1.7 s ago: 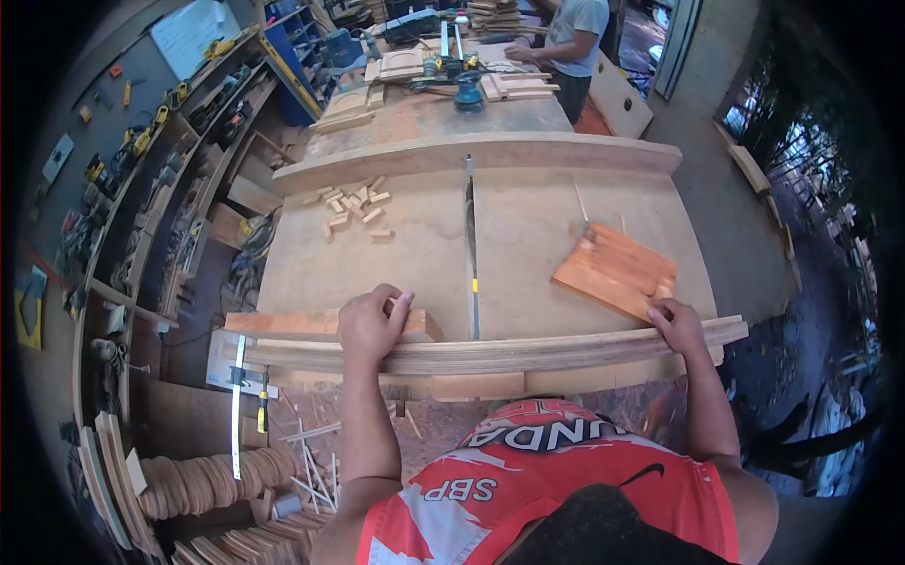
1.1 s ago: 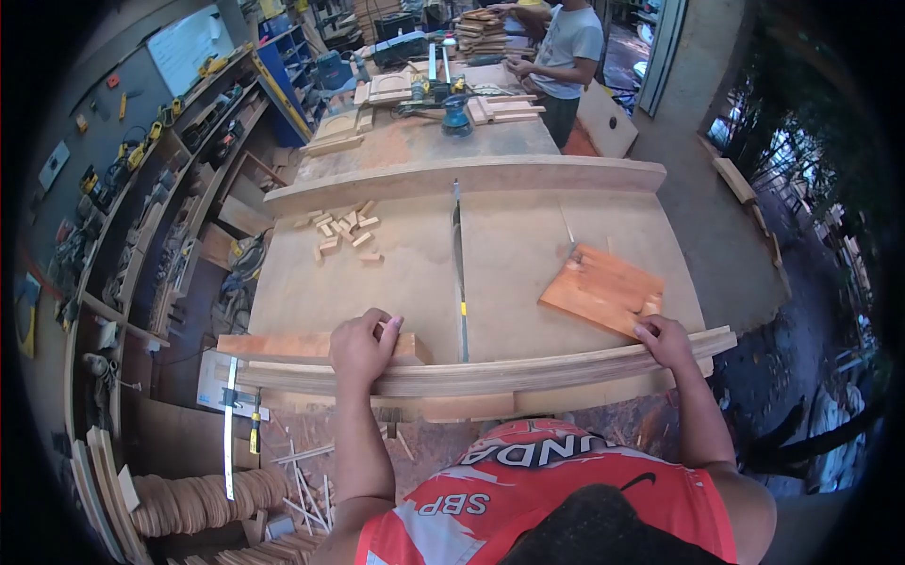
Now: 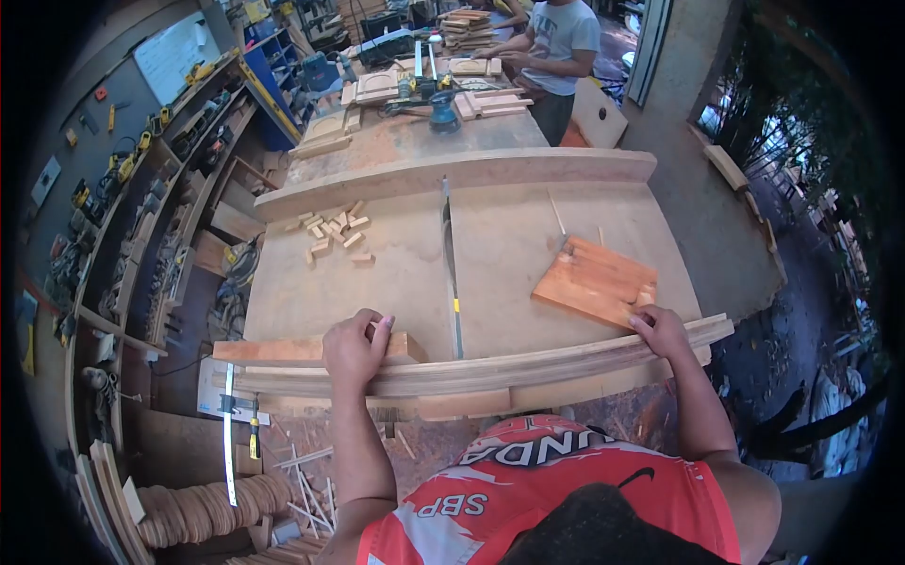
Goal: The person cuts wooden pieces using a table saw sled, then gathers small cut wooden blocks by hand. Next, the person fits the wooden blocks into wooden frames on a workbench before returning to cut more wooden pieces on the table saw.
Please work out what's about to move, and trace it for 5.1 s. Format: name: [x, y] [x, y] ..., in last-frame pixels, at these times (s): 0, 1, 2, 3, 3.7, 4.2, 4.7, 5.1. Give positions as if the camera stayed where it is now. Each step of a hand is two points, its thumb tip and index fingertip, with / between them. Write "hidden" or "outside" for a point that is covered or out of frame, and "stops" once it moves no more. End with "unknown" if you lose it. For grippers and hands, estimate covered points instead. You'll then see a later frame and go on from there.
orange-brown wooden board: [595, 284] [595, 284] [595, 284] [595, 284] [587, 299] [529, 316] stops
left hand: [389, 316]/[377, 322] [387, 315]/[378, 321] [387, 314]/[377, 321] [375, 315]/[371, 323] [378, 314]/[374, 322] [386, 316]/[379, 323] [388, 315]/[382, 319] [463, 355]/[456, 348]
right hand: [632, 318]/[640, 311] [633, 317]/[640, 310] [631, 317]/[639, 313] [538, 349]/[536, 346] [581, 276]/[584, 239] [516, 302]/[509, 261] [514, 307]/[509, 264] [560, 309]/[566, 307]

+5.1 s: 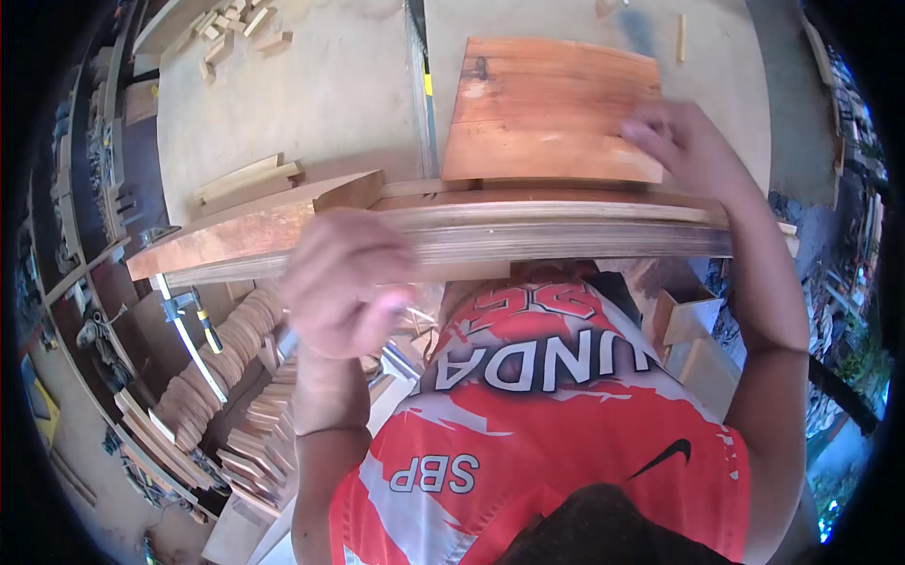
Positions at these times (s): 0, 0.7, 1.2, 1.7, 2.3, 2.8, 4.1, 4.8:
orange-brown wooden board: [554, 113] [545, 107] [571, 61] [544, 85] [542, 94] [538, 93] [544, 98] [543, 71]
plywood table saw sled: [438, 106] [438, 106] [438, 106] [438, 106] [438, 106] [438, 106] [557, 138] [502, 108]
left hand: [423, 273]/[408, 252] [501, 321]/[493, 310] [410, 231]/[414, 228] [375, 182]/[380, 176] [378, 219]/[385, 212] [360, 181]/[371, 174] [639, 219]/[625, 234] [653, 215]/[632, 226]
right hand: [620, 140]/[626, 132] [580, 100]/[580, 34] [571, 76]/[579, 27] [568, 97]/[582, 37] [570, 110]/[584, 38] [575, 106]/[591, 39] [581, 119]/[589, 36] [590, 104]/[599, 33]

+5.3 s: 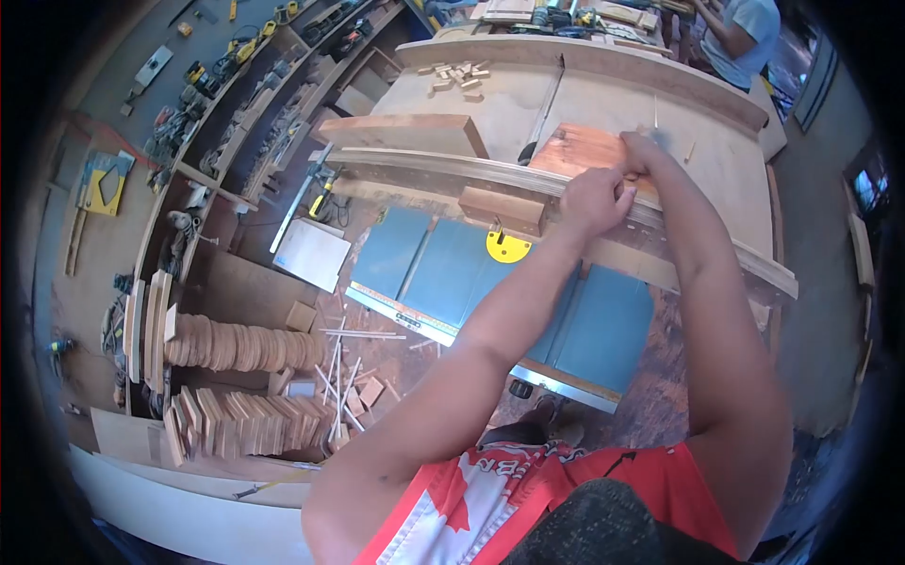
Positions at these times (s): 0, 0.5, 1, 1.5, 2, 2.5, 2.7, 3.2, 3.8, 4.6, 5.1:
orange-brown wooden board: [587, 155] [582, 164] [586, 165] [593, 171] [644, 154] [675, 166] stops
plywood table saw sled: [549, 130] [533, 146] [529, 159] stops
left hand: [629, 187]/[613, 190] [635, 188]/[617, 190] [442, 275]/[457, 272] [361, 243]/[364, 244] [407, 114]/[401, 127] [387, 121]/[394, 133] [389, 121]/[395, 132] [396, 111]/[401, 126] [383, 84]/[380, 83] [396, 116]/[407, 109] [389, 122]/[399, 106]
right hand: [620, 170]/[622, 135] [617, 181]/[619, 142] [608, 169]/[612, 139] [596, 147]/[618, 138] [650, 119]/[670, 117] [655, 164]/[652, 159] [542, 159]/[542, 167] [491, 175]/[494, 172] [498, 139]/[510, 139] [396, 100]/[403, 91] [496, 164]/[525, 151]

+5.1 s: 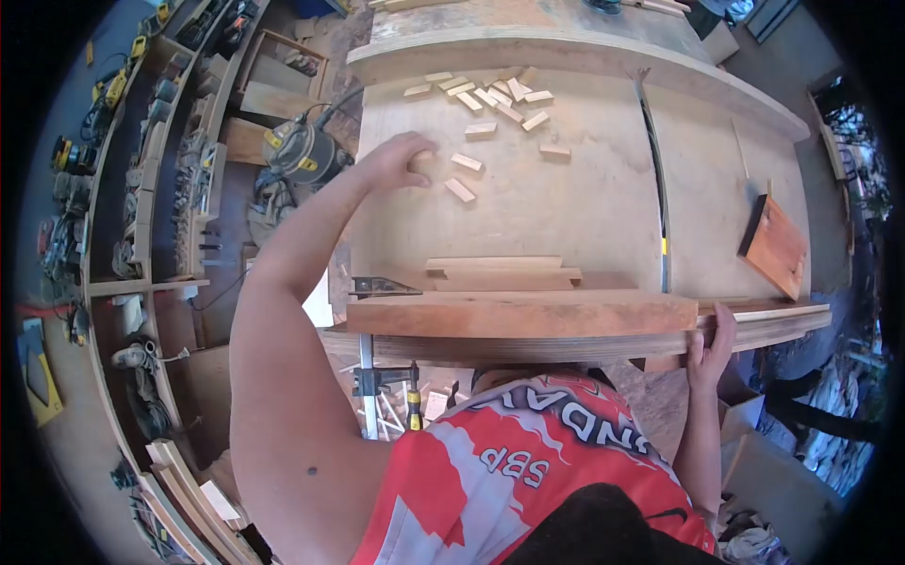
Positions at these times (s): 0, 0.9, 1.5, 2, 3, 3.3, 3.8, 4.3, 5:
small wooden block: [554, 151] [554, 151] [554, 151] [556, 151] [461, 192] stops
small wooden block: [460, 189] [438, 198] [444, 223] stops
left hand: [426, 175]/[437, 142] [431, 208]/[443, 183] [466, 187]/[474, 167] [551, 153]/[540, 132] [472, 110]/[485, 94] [436, 163]/[436, 150] [456, 94]/[453, 82] [439, 92]/[435, 76] [484, 114]/[486, 97]
right hand: [696, 326]/[717, 301] [703, 321]/[710, 302] [705, 322]/[709, 304] [708, 322]/[706, 310] stops

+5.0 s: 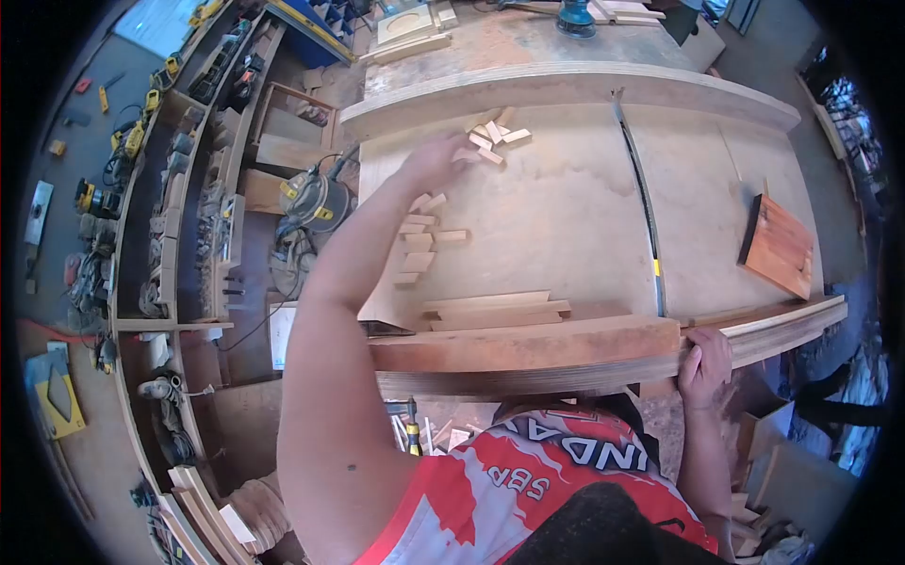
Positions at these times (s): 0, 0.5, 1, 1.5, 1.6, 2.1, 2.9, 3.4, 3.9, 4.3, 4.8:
small wooden block: [491, 157] [489, 203] hidden hidden hidden hidden hidden hidden hidden hidden hidden
bunch of small wooden blocks: [492, 134] [492, 134] [492, 134] [512, 127] [511, 126] [503, 138] [510, 128] [493, 131] [432, 212] [437, 210] [443, 209]
left hand: [464, 161]/[464, 144] [462, 193]/[471, 179] [488, 134]/[480, 116] [492, 131]/[482, 109] [488, 134]/[480, 115] [474, 152]/[473, 142] [498, 132]/[500, 112] [472, 129]/[472, 117] [410, 174]/[412, 149] [527, 144]/[527, 115] [451, 214]/[456, 176]

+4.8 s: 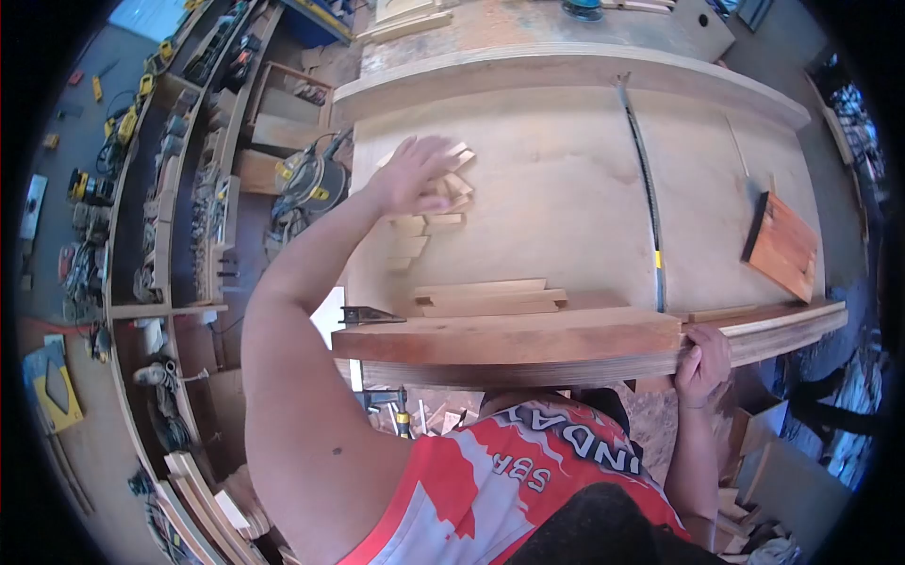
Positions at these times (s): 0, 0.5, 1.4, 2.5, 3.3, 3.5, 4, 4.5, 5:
orange-brown wooden board: [782, 247] [782, 247] [782, 247] [792, 257] [817, 201] [804, 202] [811, 218] stops
bunch of small wooden blocks: [438, 191] [425, 180] [421, 125] [429, 132] stops
left hand: [445, 197]/[452, 157] [432, 230]/[440, 185] [480, 145]/[489, 119] [579, 379]/[570, 327] [555, 310]/[538, 318] [554, 309]/[537, 320] [703, 279]/[700, 267] [835, 412]/[835, 385] [589, 303]/[573, 281]
right hand: [697, 340]/[694, 329] [694, 338]/[691, 327] [697, 339]/[694, 328] [784, 255]/[794, 237] [835, 185]/[828, 173] [818, 178]/[815, 176] [771, 155]/[765, 130] [602, 181]/[599, 159] [749, 306]/[746, 302]

